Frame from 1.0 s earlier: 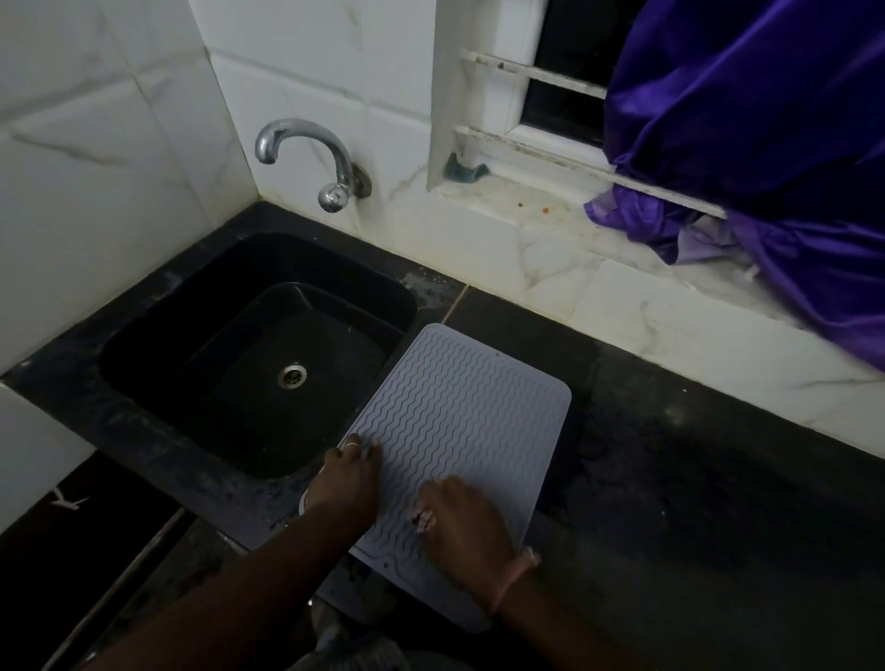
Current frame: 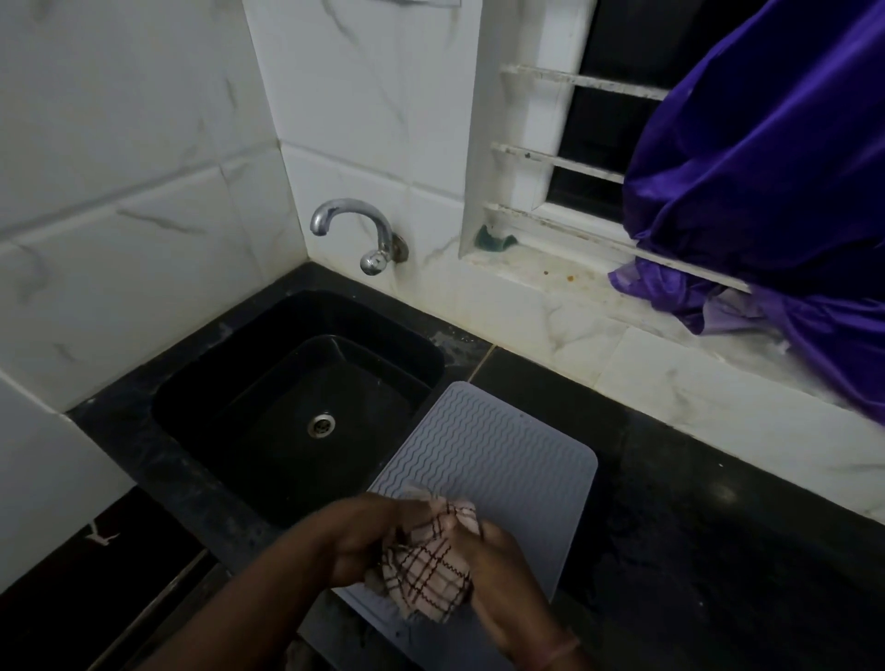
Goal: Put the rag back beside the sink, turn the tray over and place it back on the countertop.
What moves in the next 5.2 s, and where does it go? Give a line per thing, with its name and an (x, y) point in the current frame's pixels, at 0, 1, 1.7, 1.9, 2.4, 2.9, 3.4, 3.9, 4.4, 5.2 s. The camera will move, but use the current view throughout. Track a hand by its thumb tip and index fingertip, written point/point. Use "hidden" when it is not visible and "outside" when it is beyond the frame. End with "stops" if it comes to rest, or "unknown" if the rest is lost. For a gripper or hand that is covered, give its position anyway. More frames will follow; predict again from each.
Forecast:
pink checkered rag: (427, 560) (260, 339) (289, 312) (303, 294) (311, 274) stops
gray ribbed silicone tray mat: (477, 512) (477, 512) (477, 512) (477, 512) (477, 512) (477, 512) (477, 512) (464, 520) (464, 524) (497, 477)
left hand: (437, 509)/(428, 529) (238, 315)/(233, 301) (260, 295)/(268, 296) (274, 275)/(285, 273) (281, 265)/(283, 263) (293, 279)/(299, 275) (400, 390)/(410, 391) (414, 458)/(403, 434) (425, 440)/(419, 444) (465, 388)/(473, 393)
right hand: (450, 520)/(427, 515) (247, 320)/(251, 310) (277, 308)/(284, 301) (295, 285)/(316, 273) (303, 279)/(303, 260) (307, 289)/(304, 282) (430, 400)/(422, 410) (530, 545)/(561, 549) (548, 525)/(548, 528) (601, 454)/(601, 442)

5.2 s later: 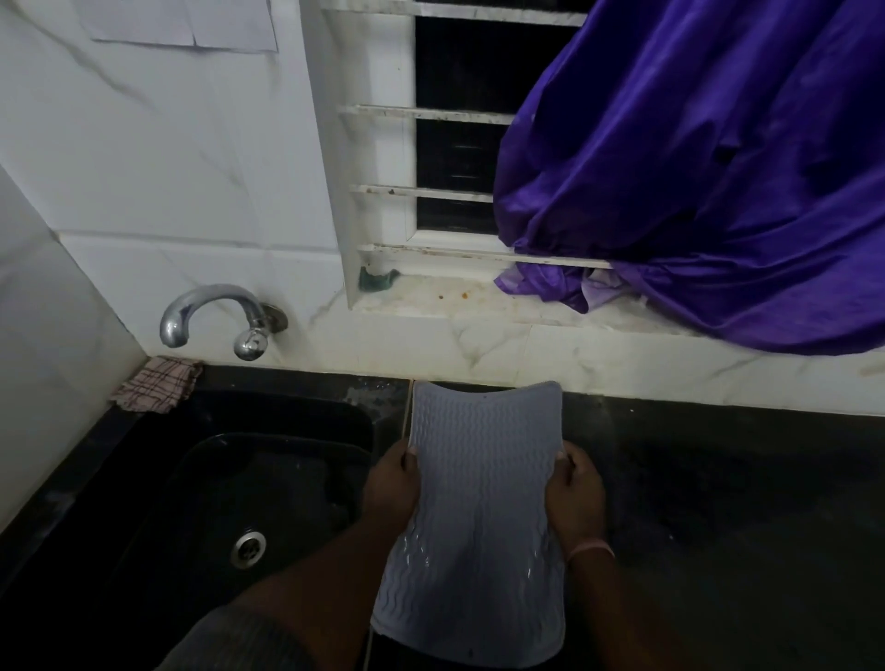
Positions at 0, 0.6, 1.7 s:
gray ribbed silicone tray mat: (478, 519) (484, 504) (488, 494)
left hand: (414, 445)/(420, 445) (420, 428)/(424, 433) (394, 520)/(401, 492)
right hand: (562, 455)/(555, 442) (556, 429)/(552, 424) (569, 516)/(575, 514)

